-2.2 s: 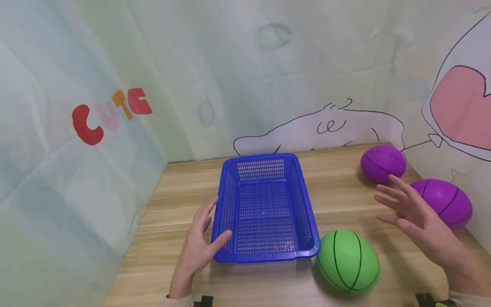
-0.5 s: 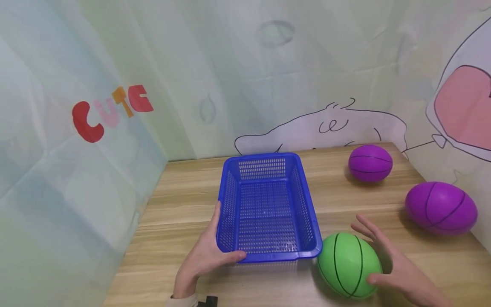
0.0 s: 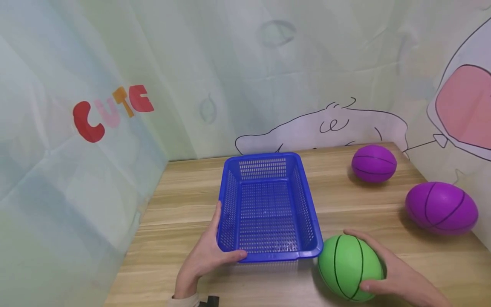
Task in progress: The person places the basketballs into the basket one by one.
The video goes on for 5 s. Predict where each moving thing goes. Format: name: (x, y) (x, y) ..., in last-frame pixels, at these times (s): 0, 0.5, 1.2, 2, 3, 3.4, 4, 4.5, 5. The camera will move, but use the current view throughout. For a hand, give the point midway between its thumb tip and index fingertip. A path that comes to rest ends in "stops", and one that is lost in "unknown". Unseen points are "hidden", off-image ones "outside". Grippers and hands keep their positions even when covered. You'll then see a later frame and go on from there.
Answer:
green basketball: (351, 268) (352, 267) (361, 257) (378, 190) (322, 188) (299, 191) (293, 204) (292, 211) (281, 227)
right hand: (343, 251) (345, 251) (355, 241) (374, 183) (317, 180) (294, 183) (286, 198) (285, 204) (273, 220)

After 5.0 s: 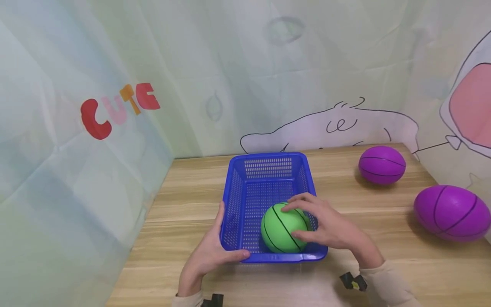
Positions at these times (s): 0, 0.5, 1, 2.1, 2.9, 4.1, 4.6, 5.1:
right hand: (277, 221) (279, 209) (284, 196) (316, 176) (406, 155) unknown

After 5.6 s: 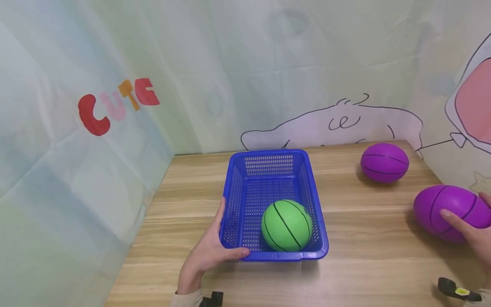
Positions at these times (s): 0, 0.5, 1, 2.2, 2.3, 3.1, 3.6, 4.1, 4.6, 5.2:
purple basketball: (452, 212) (452, 214) (454, 215) (451, 190) (450, 187) (379, 162) (346, 161) (323, 160) (300, 161) (290, 168)
right hand: (453, 199) (450, 200) (451, 201) (455, 182) (450, 178) (373, 154) (341, 152) (317, 152) (294, 155) (281, 161)

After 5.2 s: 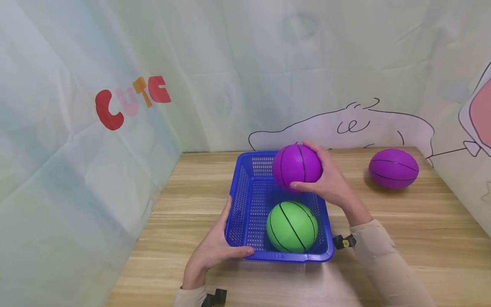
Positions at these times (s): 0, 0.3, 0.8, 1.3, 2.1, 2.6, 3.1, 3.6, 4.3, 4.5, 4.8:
purple basketball: (297, 169) (296, 170) (293, 183) (292, 182) stops
right hand: (288, 162) (286, 164) (275, 180) (281, 176) (289, 174) (297, 173) (324, 163) (356, 149) (396, 116) (396, 113) (402, 112)

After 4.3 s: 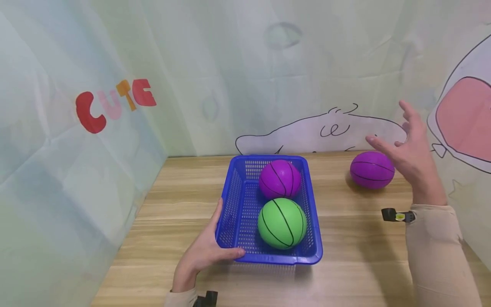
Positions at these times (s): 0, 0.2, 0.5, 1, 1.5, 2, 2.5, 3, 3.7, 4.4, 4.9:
purple basketball: (372, 170) (372, 170) (372, 170) (372, 170) (372, 170) (370, 171) (368, 172) (367, 172) (368, 174) (359, 155) (324, 154)
right hand: (372, 120) (372, 117) (378, 117) (380, 135) (374, 154) (360, 161) (361, 161) (360, 162) (358, 162) (351, 146) (317, 145)

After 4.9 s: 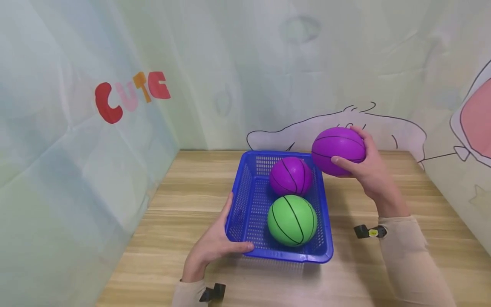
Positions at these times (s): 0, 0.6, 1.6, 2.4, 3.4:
purple basketball: (338, 152) (295, 161) (264, 178) (258, 189) (258, 189)
right hand: (331, 143) (287, 155) (252, 169) (262, 171) (276, 167)

